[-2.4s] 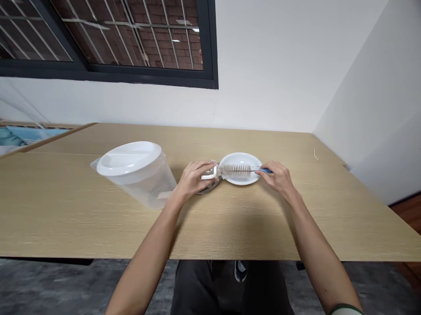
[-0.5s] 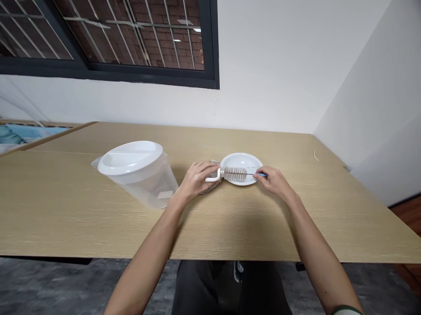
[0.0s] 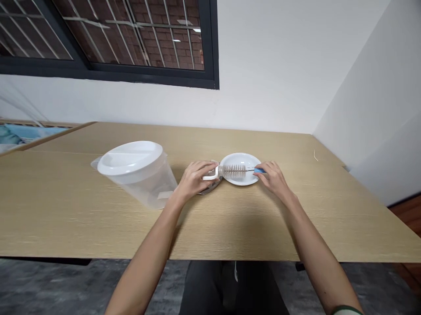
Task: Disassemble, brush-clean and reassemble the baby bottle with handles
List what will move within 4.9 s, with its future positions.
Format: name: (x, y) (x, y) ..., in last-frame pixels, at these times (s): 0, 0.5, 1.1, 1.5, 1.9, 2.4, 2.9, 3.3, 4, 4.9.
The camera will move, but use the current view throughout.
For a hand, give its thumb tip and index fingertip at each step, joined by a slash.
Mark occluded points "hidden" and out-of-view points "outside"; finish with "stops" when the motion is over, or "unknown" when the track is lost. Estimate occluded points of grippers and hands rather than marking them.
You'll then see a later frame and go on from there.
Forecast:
right hand: (255, 173)/(254, 170) (254, 175)/(257, 175) (259, 168)/(259, 168) (266, 163)/(265, 161) (265, 164)/(264, 163) (267, 163)/(266, 161) (274, 158)/(273, 170) (271, 160)/(273, 172) (263, 165)/(264, 171) (264, 166)/(265, 161)

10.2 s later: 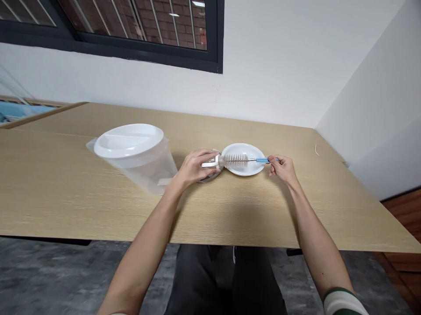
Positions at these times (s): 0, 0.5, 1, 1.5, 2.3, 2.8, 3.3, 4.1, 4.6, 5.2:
right hand: (268, 156)/(268, 164) (267, 157)/(266, 153) (271, 155)/(271, 163) (269, 156)/(267, 161) (263, 160)/(261, 158) (264, 159)/(263, 157) (268, 155)/(267, 157) (270, 153)/(270, 165) (264, 159)/(266, 155) (267, 157)/(268, 155)

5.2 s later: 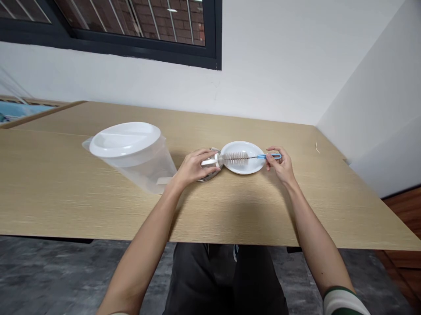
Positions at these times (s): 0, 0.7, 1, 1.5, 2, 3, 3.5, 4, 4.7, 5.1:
clear baby bottle with white handles: (213, 161) (213, 161) (213, 162) (209, 160) (207, 155) (207, 152) hidden hidden (223, 160) (227, 181)
bottle brush with blue handle: (250, 157) (251, 158) (254, 158) (278, 142) (278, 148) (265, 157) stops
left hand: (219, 168)/(219, 154) (220, 168)/(219, 154) (220, 168)/(219, 154) (219, 164)/(215, 151) (209, 157)/(203, 138) (216, 152)/(209, 140) (230, 140)/(243, 143) (235, 148)/(244, 152) (233, 167)/(222, 145) (234, 189)/(225, 168)
right hand: (267, 155)/(267, 153) (269, 153)/(268, 161) (273, 149)/(273, 162) (302, 141)/(295, 152) (286, 149)/(283, 152) (270, 158)/(274, 162) (276, 156)/(275, 160) stops

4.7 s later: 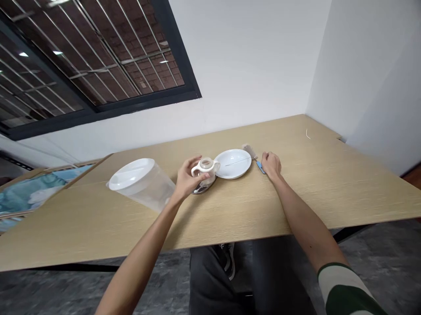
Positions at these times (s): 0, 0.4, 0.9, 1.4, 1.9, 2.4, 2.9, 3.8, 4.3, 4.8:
clear baby bottle with white handles: (207, 171) (217, 188) (221, 189) stops
left hand: (211, 174)/(202, 158) (219, 193)/(212, 176) (222, 195)/(217, 179) (216, 197)/(211, 179) (184, 165)/(187, 175) (196, 171)/(189, 185) (191, 172)/(186, 187) (200, 174)/(194, 186) (201, 172)/(197, 183) (205, 174)/(200, 184)
right hand: (265, 152)/(264, 158) (265, 153)/(263, 158) (268, 151)/(265, 156) (269, 151)/(266, 157) (273, 149)/(271, 153) (270, 152)/(272, 158) (271, 154)/(275, 159) unknown

